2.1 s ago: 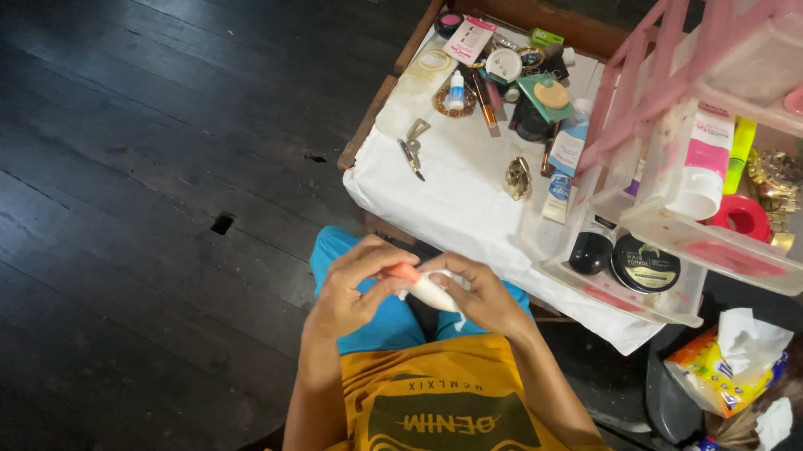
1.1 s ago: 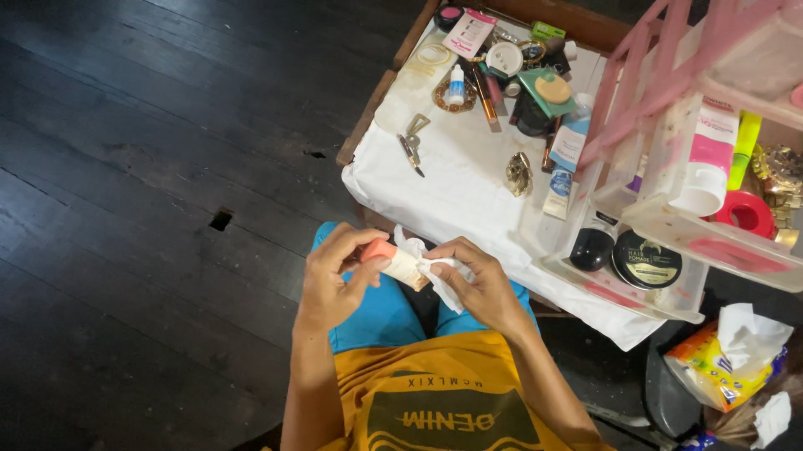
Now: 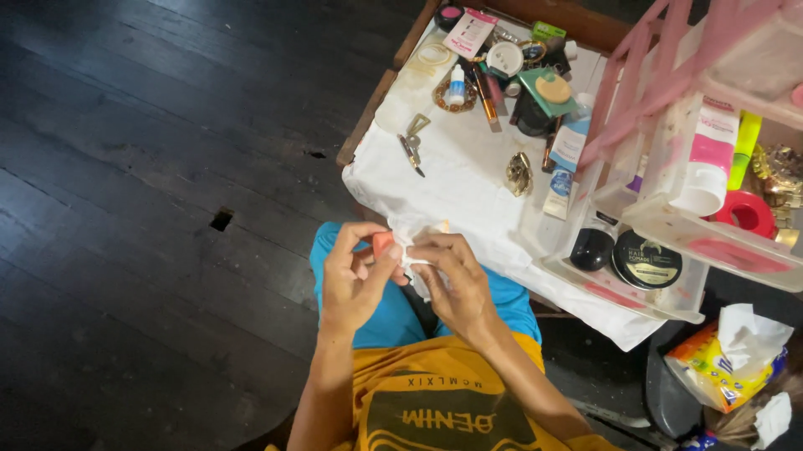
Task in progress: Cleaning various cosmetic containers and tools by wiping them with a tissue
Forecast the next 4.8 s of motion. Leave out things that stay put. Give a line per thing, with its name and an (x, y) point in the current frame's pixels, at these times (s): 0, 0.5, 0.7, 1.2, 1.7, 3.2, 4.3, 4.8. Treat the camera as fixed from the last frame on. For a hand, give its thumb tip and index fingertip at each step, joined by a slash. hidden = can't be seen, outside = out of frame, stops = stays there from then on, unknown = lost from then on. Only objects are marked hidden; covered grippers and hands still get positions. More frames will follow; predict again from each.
small cream tube with coral cap: (412, 241) (407, 246) (398, 242) (406, 249) (417, 279) (411, 275) (400, 243) (396, 251)
crumpled white tissue: (412, 258) (427, 250) (443, 258) (416, 250) (427, 279) (454, 280) (411, 249) (409, 257)
left hand: (395, 252)/(386, 232) (392, 253)/(385, 233) (376, 248)/(370, 230) (411, 259)/(404, 235) (406, 278)/(419, 259) (378, 254)/(386, 234) (404, 250)/(399, 230) (404, 260)/(402, 251)
right hand: (413, 265)/(407, 251) (432, 250)/(427, 238) (438, 248)/(435, 234) (421, 251)/(412, 232) (423, 260)/(406, 256) (450, 271)/(439, 264) (421, 257)/(410, 231) (419, 267)/(401, 237)

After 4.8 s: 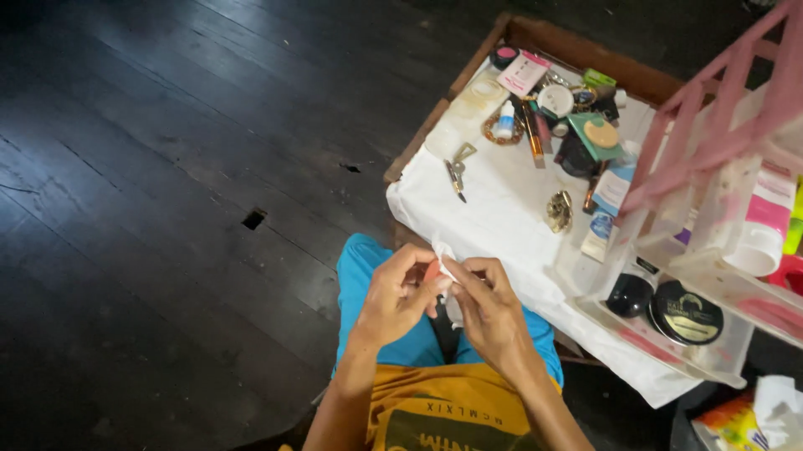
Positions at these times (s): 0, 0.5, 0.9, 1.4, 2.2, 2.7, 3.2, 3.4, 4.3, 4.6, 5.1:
small cream tube with coral cap: (438, 271) (437, 270) (430, 272) (426, 282) (440, 284) (438, 288) (422, 278) (433, 294) (428, 297) (420, 285) (428, 299)
crumpled white tissue: (449, 278) (449, 277) (442, 282) (447, 303) (464, 293) (461, 289) (444, 280) (459, 274) (454, 274) (441, 276) (451, 272)
left hand: (446, 281)/(444, 272) (443, 280)/(441, 264) (433, 274)/(434, 259) (430, 268)/(424, 245) (440, 268)/(439, 237) (442, 268)/(442, 235) (428, 253)/(425, 226) (443, 273)/(441, 242) (437, 275)/(436, 242) (422, 263)/(420, 235) (439, 274)/(439, 242)
right hand: (456, 289)/(445, 258) (456, 280)/(445, 255) (447, 284)/(439, 256) (436, 291)/(432, 264) (460, 272)/(463, 245) (458, 278)/(465, 251) (442, 289)/(441, 265) (453, 272)/(455, 246) (450, 273)/(451, 247) (441, 282)/(439, 258) (452, 273)/(449, 251)

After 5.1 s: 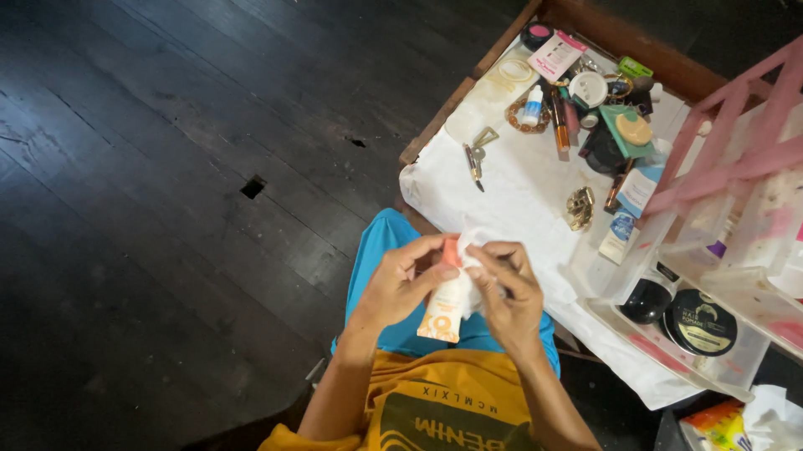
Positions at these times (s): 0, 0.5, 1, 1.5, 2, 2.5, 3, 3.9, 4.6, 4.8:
small cream tube with coral cap: (445, 294) (449, 298) (447, 292) (449, 291) (442, 282) (434, 281) (431, 278) (439, 289) (471, 274) (546, 255)
crumpled white tissue: (472, 268) (477, 269) (472, 266) (473, 272) (465, 270) (452, 264) (452, 272) (466, 264) (516, 323) (533, 348)
left hand: (460, 269)/(461, 235) (460, 275)/(461, 241) (459, 265)/(459, 238) (455, 263)/(458, 238) (444, 254)/(451, 226) (438, 250)/(440, 218) (432, 252)/(435, 224) (444, 264)/(447, 231) (456, 252)/(449, 224) (528, 240)/(509, 205)
right hand: (472, 269)/(472, 245) (480, 264)/(479, 238) (473, 268)/(471, 242) (473, 276)/(471, 252) (467, 287)/(463, 260) (456, 274)/(450, 251) (451, 264)/(447, 242) (469, 256)/(468, 232) (506, 309)/(496, 287) (535, 347)/(522, 326)

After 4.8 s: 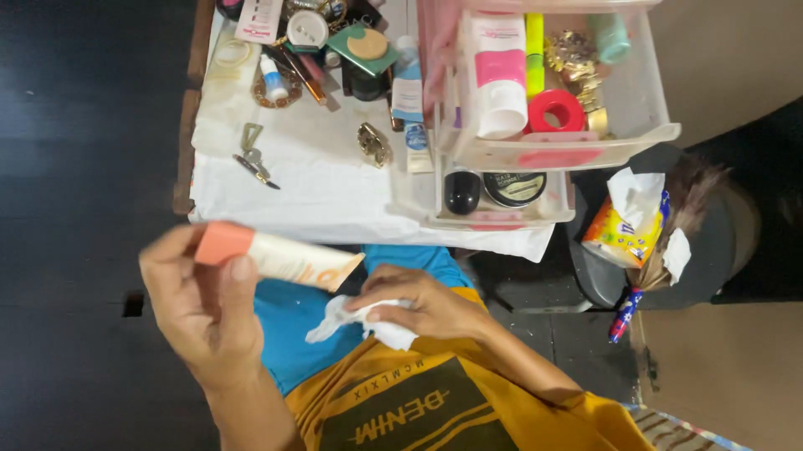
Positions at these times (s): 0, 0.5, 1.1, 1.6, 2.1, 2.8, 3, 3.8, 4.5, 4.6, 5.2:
small cream tube with coral cap: (279, 257) (547, 72) (518, 41) (501, 22) stops
crumpled white tissue: (368, 319) (442, 298) (451, 301) (442, 306) (390, 291) (380, 269) (373, 270) (248, 254) (235, 233) (245, 224) (252, 220)
large translucent white tube: (222, 88) (222, 88) (222, 88) (222, 88) (222, 88) (220, 83) (193, 96) (270, 214) (262, 218) (262, 221) (269, 225)
left hand: (240, 260)/(209, 236) (552, 67)/(558, 58) (480, 57)/(510, 59) (445, 59)/(473, 46) (210, 160)/(214, 145) (214, 131)/(188, 101) (179, 129)/(144, 103) (185, 262)/(213, 243) (231, 271)/(206, 244) (232, 272)/(210, 246) (257, 278)/(218, 253)
right hand: (369, 317)/(347, 308) (443, 296)/(424, 278) (449, 297)/(432, 281) (435, 300)/(419, 286) (385, 284)/(369, 271) (374, 259)/(359, 249) (369, 262)/(354, 251) (266, 263)/(239, 245) (258, 243)/(224, 237) (261, 234)/(232, 229) (273, 229)/(241, 221)

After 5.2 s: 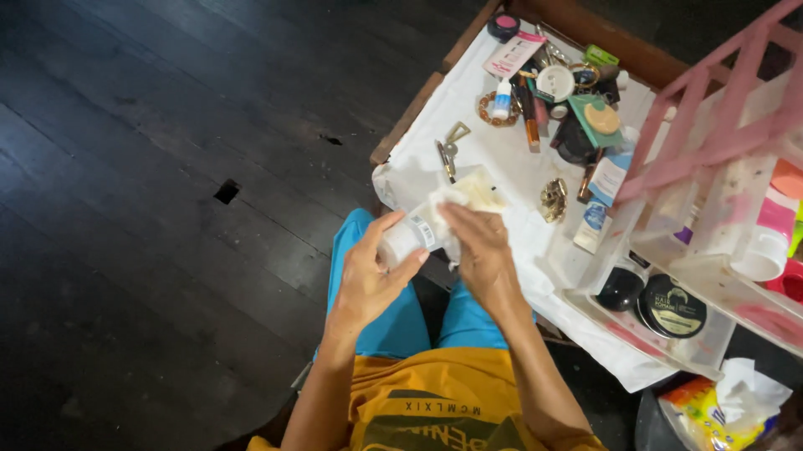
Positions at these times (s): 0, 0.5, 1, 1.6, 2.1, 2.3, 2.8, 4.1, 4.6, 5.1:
crumpled white tissue: (447, 209) (439, 226) (448, 227) (438, 242) (435, 231) (463, 221) (448, 241) (432, 308) (440, 328) (460, 293)
large translucent white tube: (442, 218) (442, 221) (431, 246) (426, 244) (439, 227) (418, 225) (414, 236) (382, 311) (371, 324) (412, 286)
left hand: (421, 258)/(399, 218) (433, 253)/(408, 213) (432, 277)/(409, 235) (408, 269)/(381, 241) (384, 248)/(380, 225) (368, 247)/(364, 225) (394, 256)/(374, 227) (377, 309)/(371, 274) (357, 314)/(358, 277) (412, 282)/(390, 223)
right hand: (457, 226)/(439, 206) (451, 235)/(430, 214) (465, 249)/(445, 224) (448, 267)/(427, 248) (440, 265)/(422, 253) (477, 235)/(465, 220) (456, 247)/(441, 227) (435, 294)/(409, 276) (432, 307)/(410, 297) (421, 314)/(431, 267)

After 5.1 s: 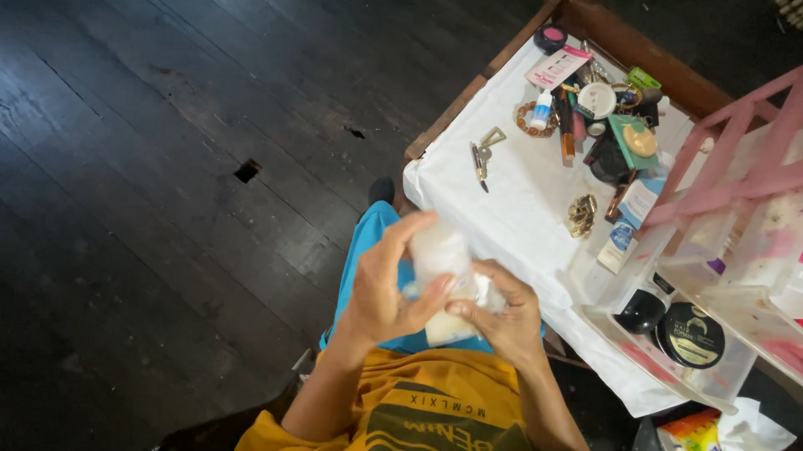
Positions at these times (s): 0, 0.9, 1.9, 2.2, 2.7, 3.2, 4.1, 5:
crumpled white tissue: (486, 294) (438, 303) (463, 277) (470, 286) (457, 284) (456, 263) (434, 302) (458, 292)
large translucent white tube: (444, 281) (396, 278) (438, 277) (444, 296) (445, 298) (439, 290) (412, 266) (427, 296)
left hand: (450, 275)/(434, 214) (427, 283)/(415, 246) (440, 318)/(455, 240) (443, 344)/(452, 269) (450, 336)/(473, 254) (434, 343)/(444, 236) (397, 257)/(382, 180) (444, 291)/(444, 204)
right hand: (445, 311)/(459, 265) (443, 289)/(431, 265) (483, 300)/(456, 273) (490, 295)/(460, 273) (476, 315)/(445, 292) (479, 281)/(457, 256) (438, 290)/(441, 255) (463, 264)/(452, 239)

